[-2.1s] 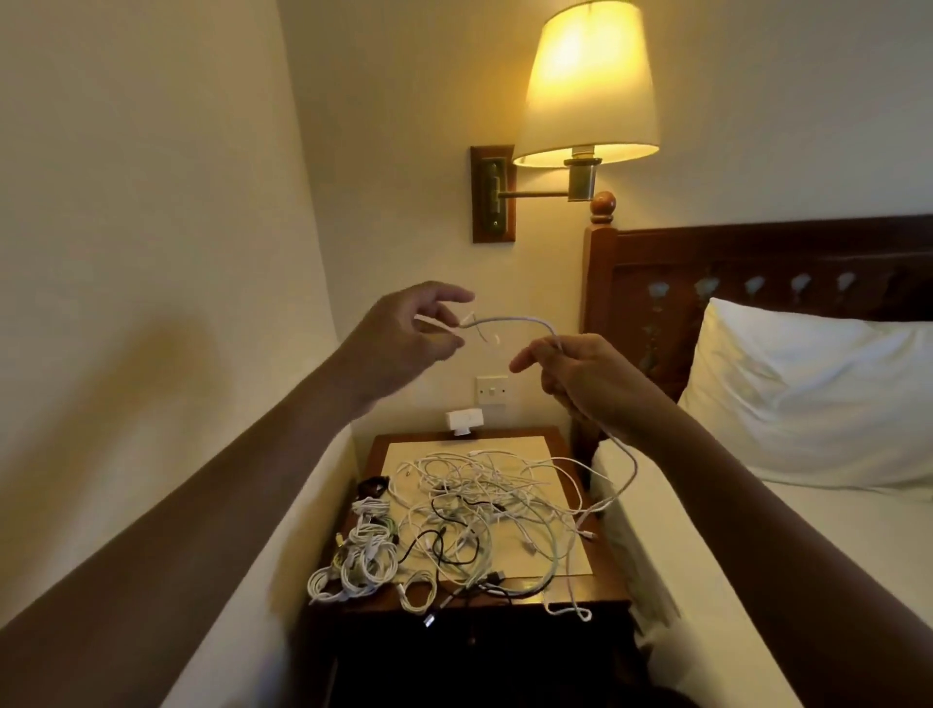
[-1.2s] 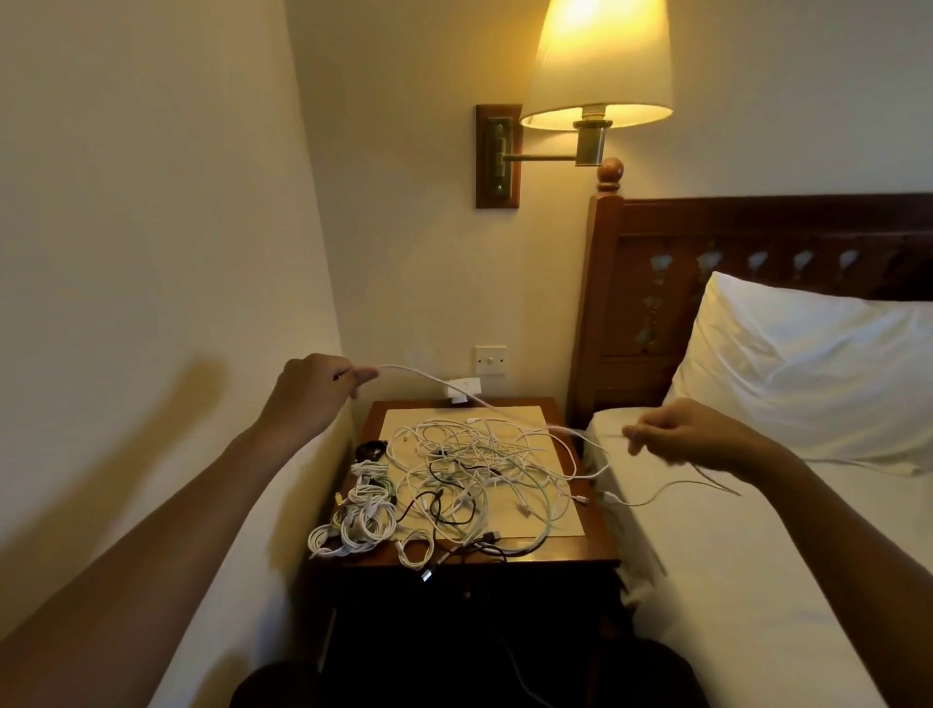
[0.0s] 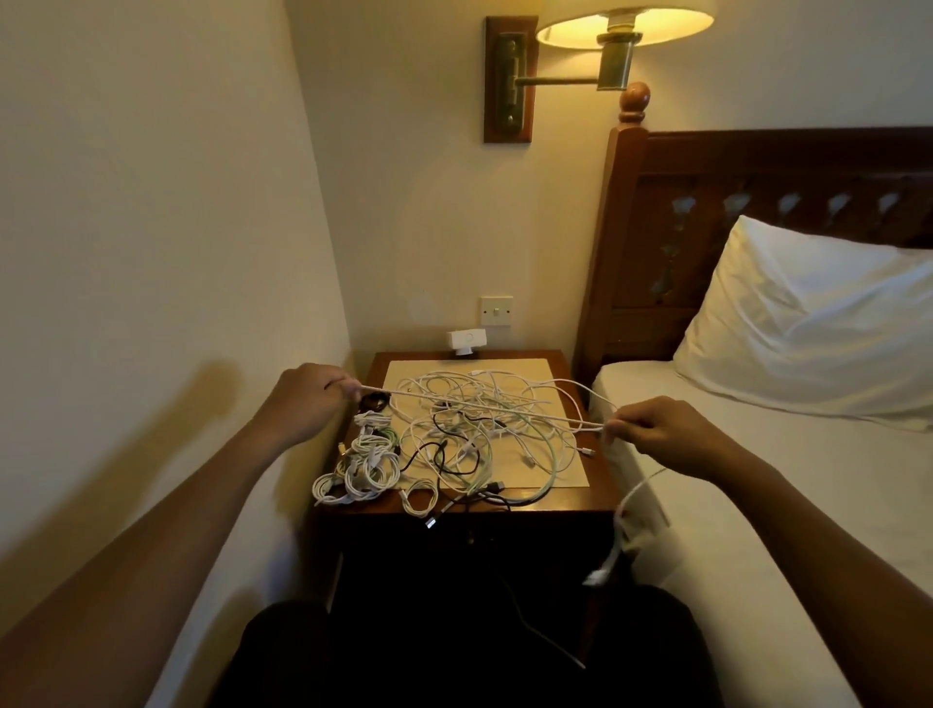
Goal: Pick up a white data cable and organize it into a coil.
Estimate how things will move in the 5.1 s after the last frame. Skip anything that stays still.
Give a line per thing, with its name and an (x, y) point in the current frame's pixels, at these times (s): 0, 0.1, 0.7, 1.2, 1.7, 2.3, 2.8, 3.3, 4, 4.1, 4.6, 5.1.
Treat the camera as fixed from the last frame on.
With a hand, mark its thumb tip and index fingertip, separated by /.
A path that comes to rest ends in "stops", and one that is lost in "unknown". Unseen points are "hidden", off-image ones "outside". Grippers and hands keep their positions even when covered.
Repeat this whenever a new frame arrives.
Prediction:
white data cable: (547, 416) (569, 427) (525, 424) (454, 452) (470, 401) (462, 406) (455, 416) (443, 403) (455, 423) (437, 417) (443, 448) (419, 406)
left hand: (349, 382)/(356, 406) (398, 398)/(400, 426) (474, 396)/(480, 428) (444, 369)/(459, 351) (437, 359)/(469, 361) (421, 413)/(411, 438) (397, 402)/(394, 435) (385, 372)/(393, 397) (435, 388)/(454, 402) (419, 373)/(448, 374) (434, 439)/(459, 472) (424, 380)/(435, 376)
right hand: (607, 423)/(599, 436) (632, 441)/(626, 447) (510, 427)/(491, 421) (451, 481)/(472, 504) (479, 414)/(471, 436) (524, 394)/(526, 416) (598, 439)/(585, 448) (610, 494)/(599, 490) (469, 453)/(455, 468) (456, 485)/(440, 494) (492, 392)/(485, 398) (422, 490)/(436, 508)

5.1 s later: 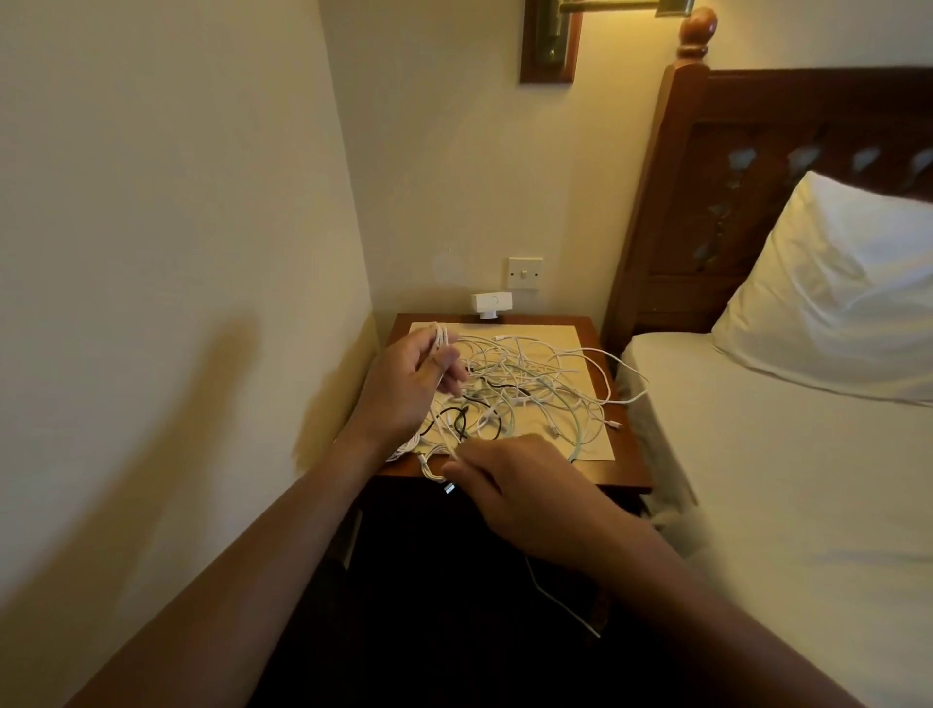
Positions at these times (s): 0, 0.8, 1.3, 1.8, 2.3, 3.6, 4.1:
white data cable: (443, 372) (443, 421) (484, 444) (474, 458) (456, 457) (472, 484) (473, 495)
left hand: (448, 344)/(460, 340) (429, 388)/(445, 409) (463, 412)/(479, 442) (465, 430)/(479, 446) (432, 431)/(457, 449) (465, 465)/(470, 447) (457, 473)/(471, 451)
right hand: (444, 461)/(458, 481) (517, 453)/(496, 442) (510, 428)/(506, 422) (482, 463)/(468, 455) (526, 486)/(516, 469) (495, 480)/(480, 476) (501, 502)/(484, 491)

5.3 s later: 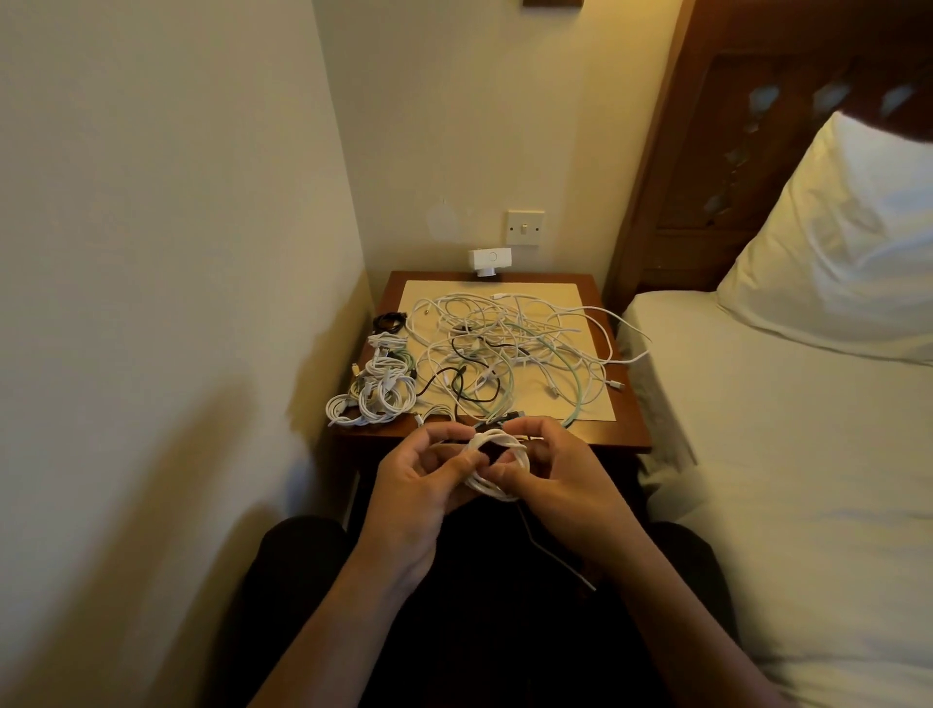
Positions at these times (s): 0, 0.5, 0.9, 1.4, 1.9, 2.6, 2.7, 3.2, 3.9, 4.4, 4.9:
white data cable: (497, 464) (484, 491) (481, 483) (483, 484) (468, 464) (480, 473) (473, 471) (488, 482) (484, 481) (489, 468) (478, 479)
left hand: (477, 459)/(473, 433) (475, 465)/(476, 448) (462, 465)/(474, 449) (466, 466)/(469, 437) (458, 462)/(459, 437) (462, 470)/(456, 433) (462, 468)/(452, 429) (476, 472)/(477, 431) (462, 458)/(459, 432) (455, 455)/(482, 463) (471, 472)/(455, 449)
right hand: (485, 467)/(500, 431) (489, 488)/(484, 472) (498, 476)/(496, 457) (495, 486)/(489, 460) (507, 469)/(525, 439) (520, 471)/(510, 454) (528, 464)/(517, 440) (497, 468)/(505, 453) (505, 469)/(496, 445) (514, 455)/(506, 429) (502, 464)/(497, 444)

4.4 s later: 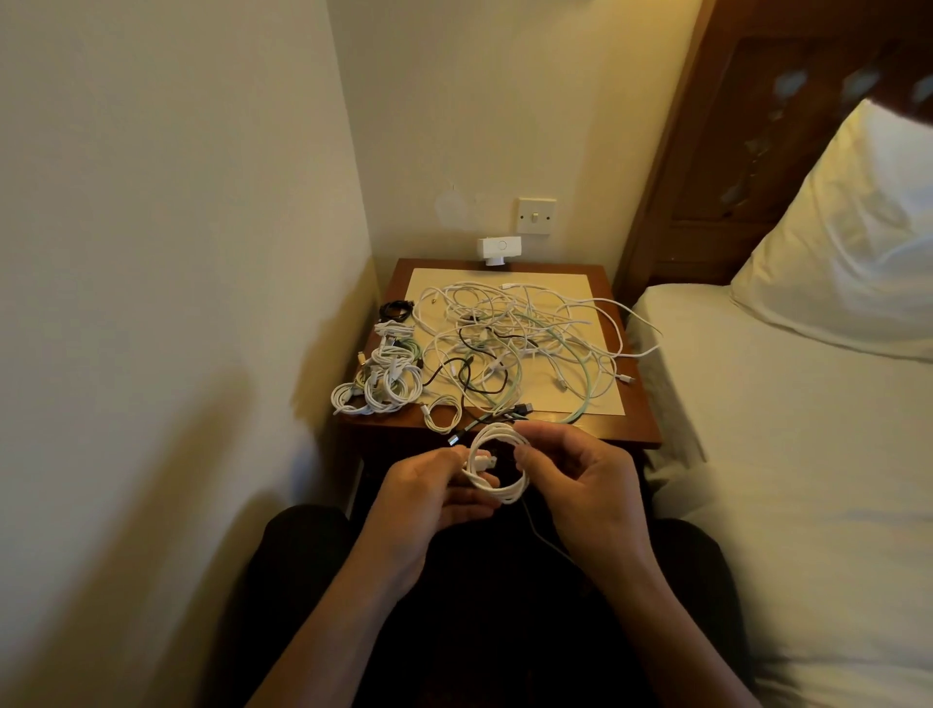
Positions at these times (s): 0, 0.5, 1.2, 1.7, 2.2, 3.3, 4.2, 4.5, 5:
white data cable: (497, 463) (486, 474) (491, 481) (491, 472) (485, 451) (496, 462) (438, 400) stops
left hand: (462, 449)/(490, 457) (479, 466)/(462, 443) (490, 461)/(499, 437) (488, 464)/(497, 451) (465, 438)/(482, 421) (487, 469)/(485, 446) (430, 408)/(416, 403) (419, 389)/(415, 377) (450, 280)/(454, 265)
right hand: (523, 450)/(516, 423) (511, 459)/(506, 439) (506, 464)/(493, 449) (504, 465)/(499, 454) (508, 454)/(500, 435) (517, 451)/(512, 440) (548, 426)/(542, 412) (511, 380)/(530, 380) (603, 94)/(587, 106)

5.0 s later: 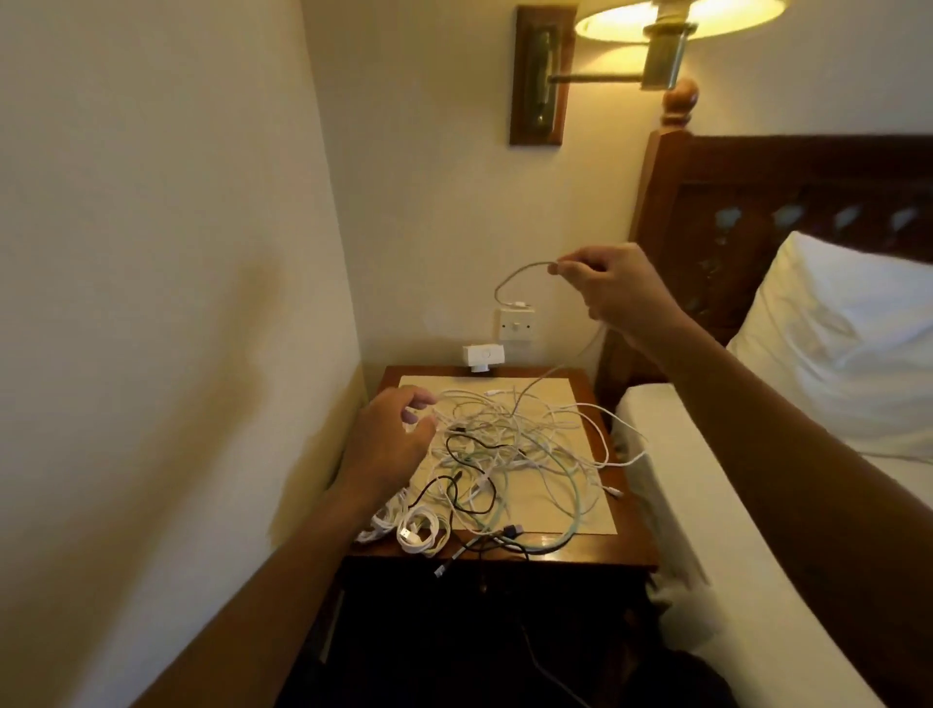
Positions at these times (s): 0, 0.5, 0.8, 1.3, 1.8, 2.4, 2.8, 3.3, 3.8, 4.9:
grey-white data cable: (583, 321) (656, 157) (648, 196) (699, 157) (593, 413) (566, 394) (602, 344) (634, 402) (589, 320) (510, 390)
left hand: (433, 416)/(437, 401) (504, 130)/(526, 144) (362, 28)/(393, 43) (381, 235)/(407, 250) (563, 339)/(559, 363) (455, 352)/(447, 369) (462, 369)/(467, 392) (358, 352)/(371, 364) (428, 349)/(428, 359) (467, 349)/(504, 362)
right hand: (562, 260)/(550, 267) outside (634, 240)/(621, 248) (755, 190)/(717, 224) (595, 389)/(578, 330) (527, 368)/(517, 375) (590, 334)/(577, 339) (687, 414)/(686, 424) (585, 369)/(532, 349) (511, 391)/(497, 418)

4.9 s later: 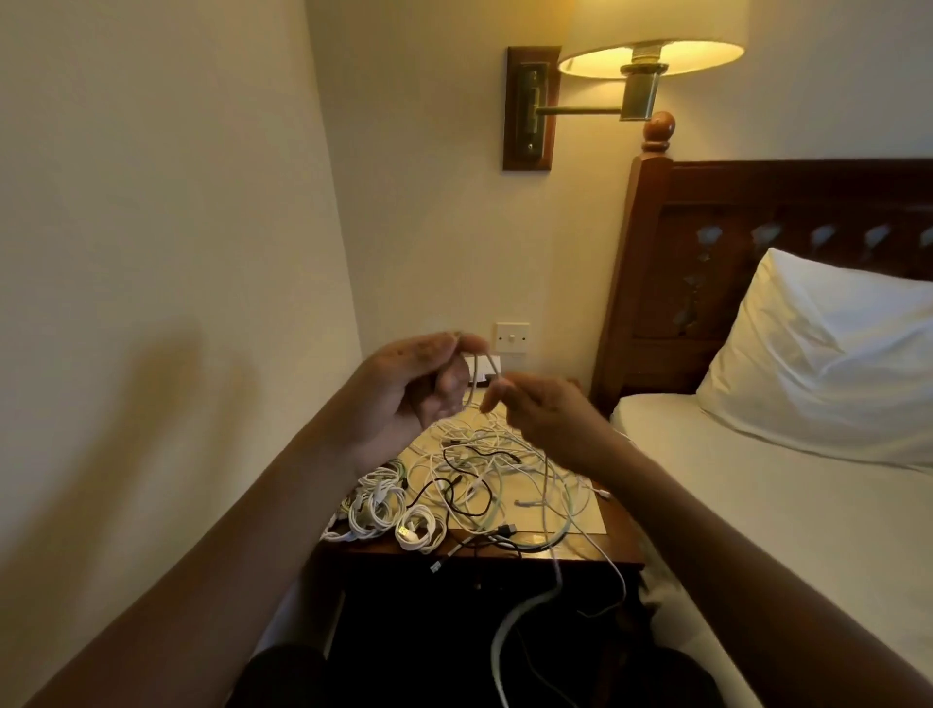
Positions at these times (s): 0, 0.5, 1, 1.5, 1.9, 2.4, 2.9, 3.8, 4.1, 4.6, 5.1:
grey-white data cable: (496, 382) (470, 406) (425, 397) (448, 458) (403, 410) (441, 437) (474, 476) (444, 474) (436, 468) (467, 460) (476, 478)
left hand: (456, 344)/(489, 355) (454, 395)/(478, 432) (431, 334)/(450, 346) (401, 462)/(378, 490) (334, 389)/(326, 413) (413, 443)/(397, 468) (461, 433)/(459, 460) (446, 435)/(455, 463) (423, 428)/(435, 466) (446, 431)/(468, 458) (453, 454)/(474, 466)
right hand: (499, 385)/(486, 410) (486, 380)/(490, 396) (433, 456)/(415, 460) (576, 428)/(570, 441) (606, 454)/(591, 453) (628, 439)/(628, 443) (483, 482)/(462, 463) (449, 498)/(439, 502) (481, 439)/(460, 447) (474, 462)/(473, 479) (489, 460)/(486, 481)

